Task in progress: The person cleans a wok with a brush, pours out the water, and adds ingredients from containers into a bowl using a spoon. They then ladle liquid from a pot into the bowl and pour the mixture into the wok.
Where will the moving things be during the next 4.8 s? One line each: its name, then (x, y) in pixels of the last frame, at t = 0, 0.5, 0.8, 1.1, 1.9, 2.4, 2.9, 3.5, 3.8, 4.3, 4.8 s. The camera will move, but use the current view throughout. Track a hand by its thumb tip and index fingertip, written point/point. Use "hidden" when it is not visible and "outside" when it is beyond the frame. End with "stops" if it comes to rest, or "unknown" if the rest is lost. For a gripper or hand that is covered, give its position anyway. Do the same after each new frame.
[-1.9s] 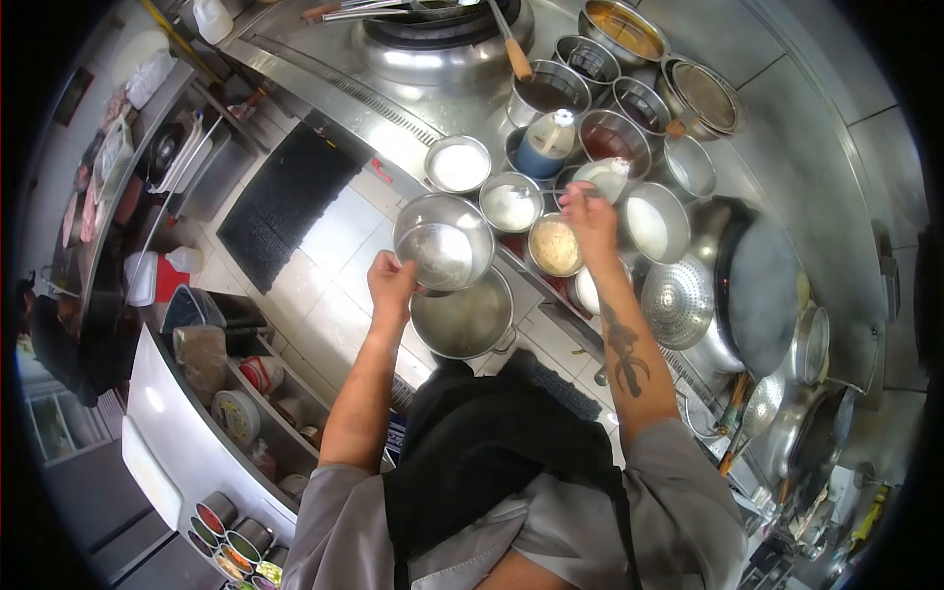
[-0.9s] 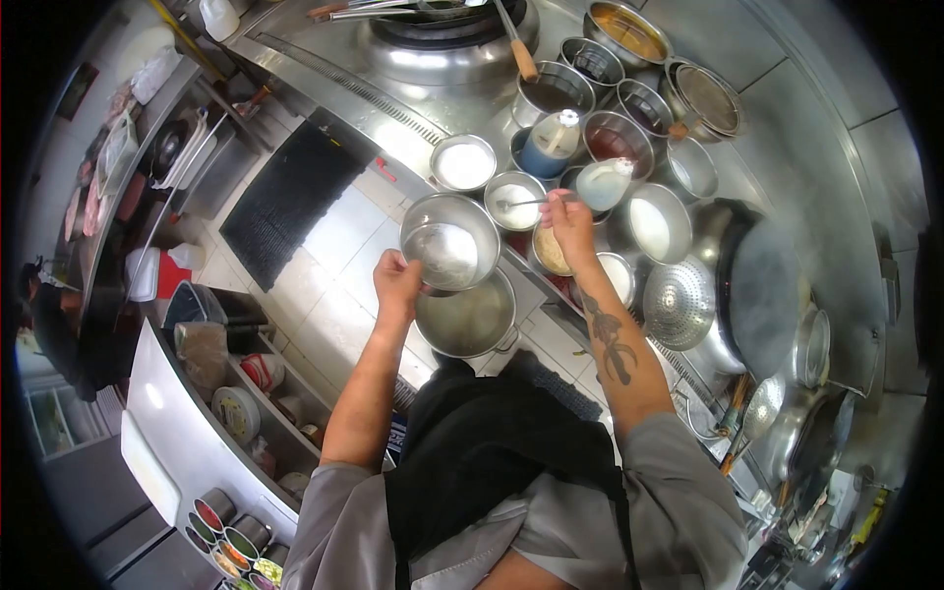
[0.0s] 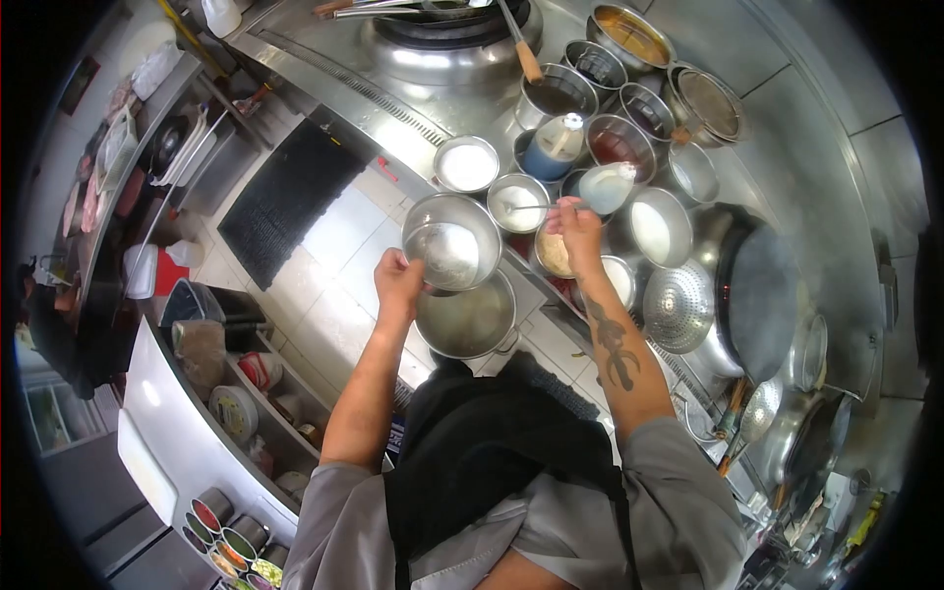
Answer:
stainless steel mixing bowl: (451, 242) (451, 241) (451, 241) (451, 241) (450, 241) (450, 241) (449, 244) (444, 270) (444, 300) (718, 348) (710, 320)
small metal spoon: (540, 206) (543, 203) (556, 202) (553, 199) (542, 201) (554, 206) (516, 211) (519, 222) (527, 225) (540, 231) (554, 237)
long steel ladle with wooden handle: (748, 425) (748, 425) (748, 425) (748, 425) (748, 425) (748, 425) (748, 425) (748, 425) (748, 425) (759, 441) (743, 450)
left hand: (420, 261)/(410, 265) (420, 260)/(411, 264) (419, 259)/(410, 264) (419, 260)/(410, 264) (419, 260)/(409, 263) (419, 259)/(409, 263) (418, 263)/(408, 266) (407, 300)/(403, 291) (389, 329)/(383, 314) (657, 341)/(654, 339) (673, 313)/(666, 315)
right hand: (564, 202)/(558, 201) (561, 199)/(555, 198) (587, 198)/(578, 199) (566, 197)/(562, 195) (553, 199)/(549, 198) (588, 205)/(577, 204) (531, 218)/(529, 211) (524, 246)/(524, 227) (572, 297)/(578, 258) (742, 451)/(749, 447) (714, 477)/(722, 472)

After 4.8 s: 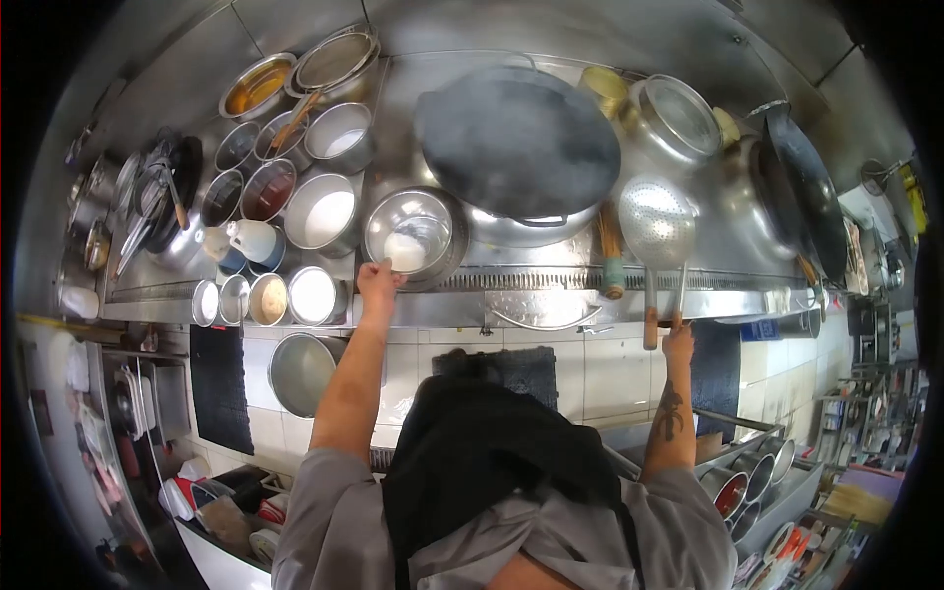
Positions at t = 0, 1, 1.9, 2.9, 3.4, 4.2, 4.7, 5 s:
long steel ladle with wooden handle: (683, 277) (708, 230) (556, 208) (476, 233) (507, 197) (551, 218) (499, 226) (487, 229)
left hand: (387, 257)/(381, 266) (389, 264)/(385, 269) (390, 266)/(390, 273) (356, 312)/(361, 310) (423, 376)/(423, 381) (415, 418)/(407, 415) stops
right hand: (672, 332)/(680, 319) (662, 289)/(665, 277) (581, 249)/(572, 247) (542, 293)/(526, 283) (566, 279)/(556, 253) (597, 257)/(578, 254) (573, 276)/(546, 271) (548, 299)/(534, 282)

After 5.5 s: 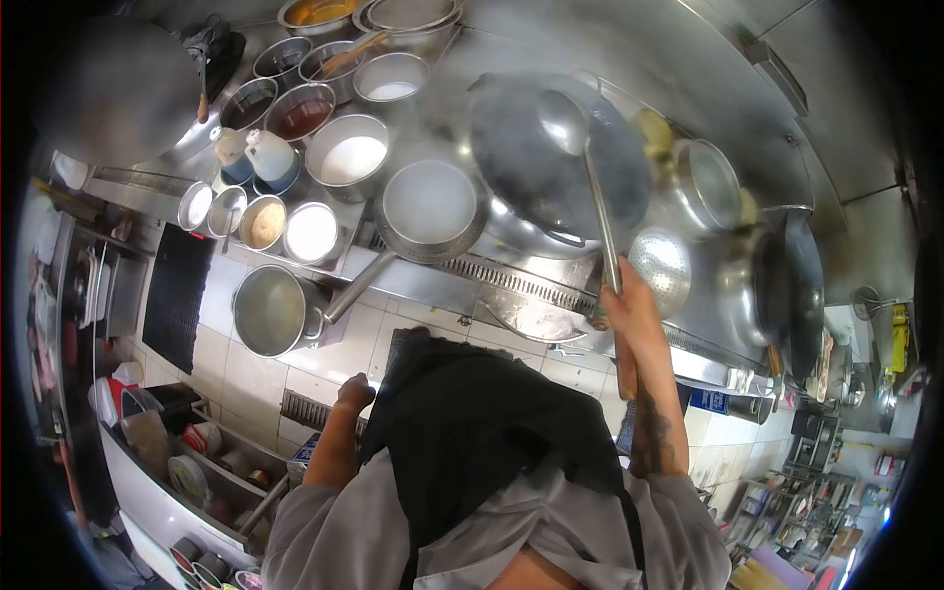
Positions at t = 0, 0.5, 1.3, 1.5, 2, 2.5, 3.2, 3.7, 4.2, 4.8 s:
long steel ladle with wooden handle: (599, 204) (589, 240) (533, 229) (524, 231) (587, 191) (580, 226) (534, 226) (543, 196) (594, 209) (563, 220)
right hand: (608, 285)/(617, 254) (606, 290)/(595, 283) (582, 300)/(557, 285) (558, 312)/(545, 289) (601, 275)/(606, 241) (593, 269)/(584, 261) (586, 298)/(560, 281) (578, 305)/(572, 274) (597, 263)/(598, 247) (599, 273)/(577, 261)

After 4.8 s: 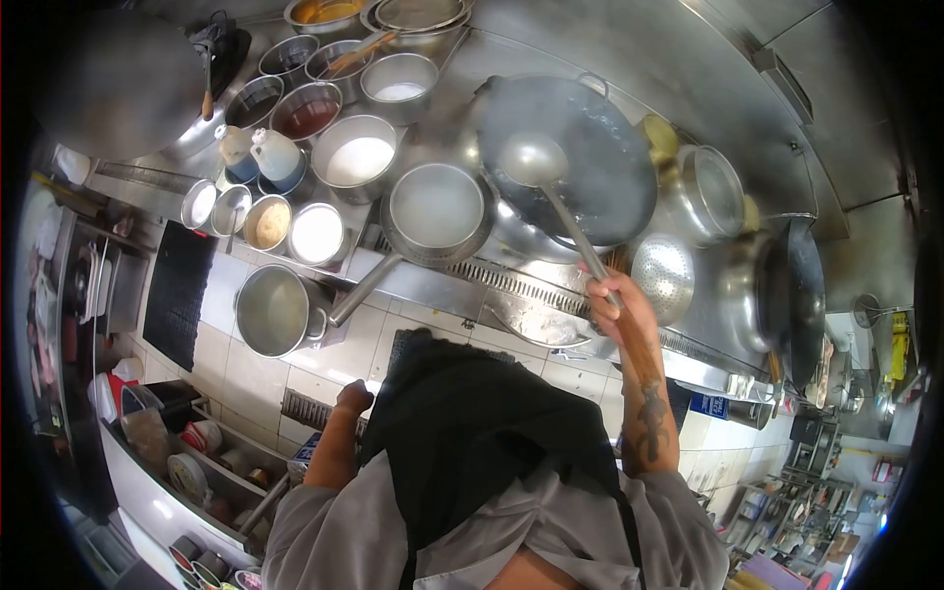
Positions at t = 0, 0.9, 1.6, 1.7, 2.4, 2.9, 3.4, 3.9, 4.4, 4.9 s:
long steel ladle with wooden handle: (572, 227) (535, 229) (510, 235) (504, 238) (499, 269) (524, 251) (586, 197) (512, 246) (502, 271) (532, 243)
left hand: (366, 394)/(361, 390) (370, 398)/(365, 394) (376, 384)/(371, 385) (390, 363)/(383, 368) (437, 312)/(433, 316) (404, 364)/(398, 372) (408, 370)/(401, 378) (400, 377)/(393, 385) stops
right hand: (607, 281)/(585, 268) (572, 314)/(557, 289) (551, 323)/(546, 288) (547, 328)/(546, 292) (536, 326)/(532, 320) (572, 322)/(553, 306) (611, 322)/(609, 278) (552, 329)/(547, 293) (537, 331)/(529, 323) (580, 317)/(561, 299)

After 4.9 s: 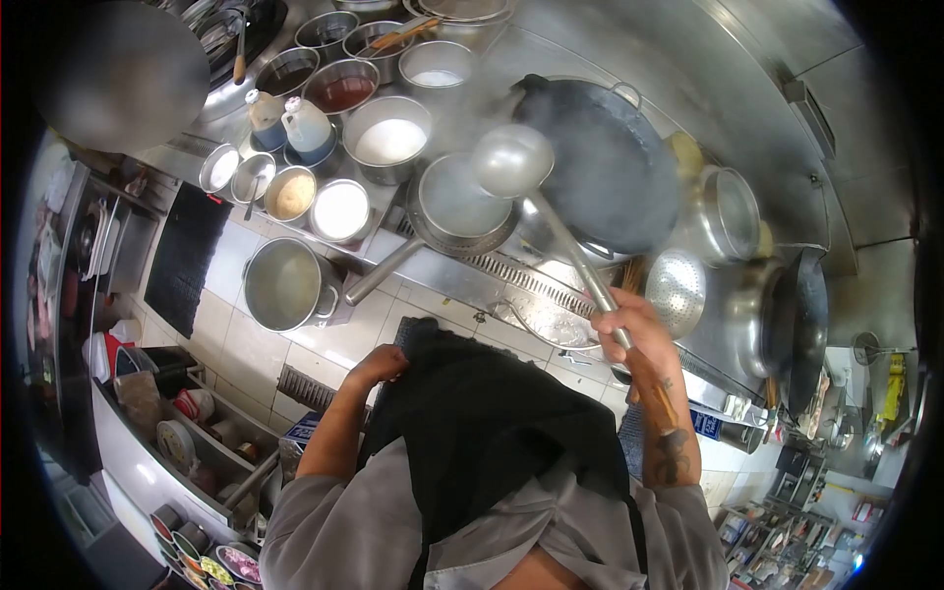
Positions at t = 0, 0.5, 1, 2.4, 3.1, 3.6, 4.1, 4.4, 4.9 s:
long steel ladle with wooden handle: (566, 242) (620, 195) (536, 244) (660, 202) (535, 245) (534, 266) (583, 238) (623, 202) (652, 226)
left hand: (406, 364)/(399, 371) (408, 362)/(402, 369) (401, 367)/(394, 376) (406, 365)/(400, 373) (401, 367)/(395, 375) (402, 367)/(396, 375) (404, 370)/(398, 375) (408, 372)/(402, 375) (413, 340)/(406, 342)
right hand: (606, 319)/(588, 300) (638, 318)/(646, 275) (569, 330)/(570, 292) (669, 340)/(672, 295) (568, 331)/(567, 295) (567, 329)/(563, 324) (615, 327)/(602, 301) (644, 329)/(651, 287) (661, 296)/(670, 271)

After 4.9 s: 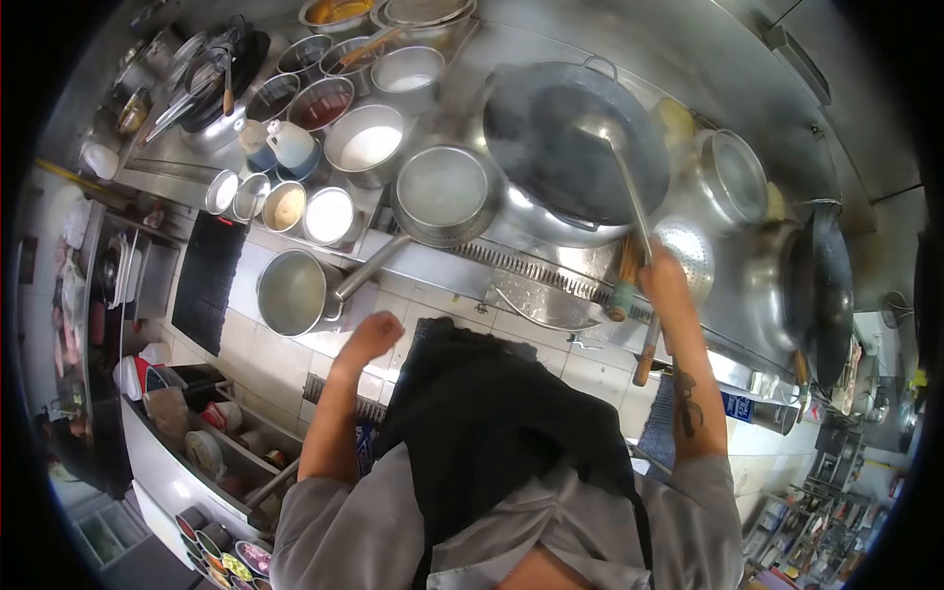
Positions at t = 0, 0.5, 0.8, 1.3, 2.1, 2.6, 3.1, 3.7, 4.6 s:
stainless steel mixing bowl: (443, 187) (443, 187) (441, 185) (445, 191) (447, 189) (482, 236) (567, 403) (579, 572) outside
long steel ladle with wooden handle: (634, 192) (614, 203) (623, 227) (623, 227) (623, 227) (623, 227) (623, 227) (623, 227) hidden
left hand: (403, 330)/(397, 333) (383, 202)/(385, 201) (395, 181)/(398, 179) (401, 182)/(404, 178) (401, 182)/(404, 177) (429, 215)/(436, 205) (527, 360)/(539, 349) (591, 552)/(599, 547) outside
right hand: (649, 262)/(656, 235) (629, 258)/(634, 253) (537, 231)/(538, 225) (490, 207)/(487, 211) (493, 210)/(490, 211) (534, 277)/(531, 274) (592, 457)/(589, 453) outside outside

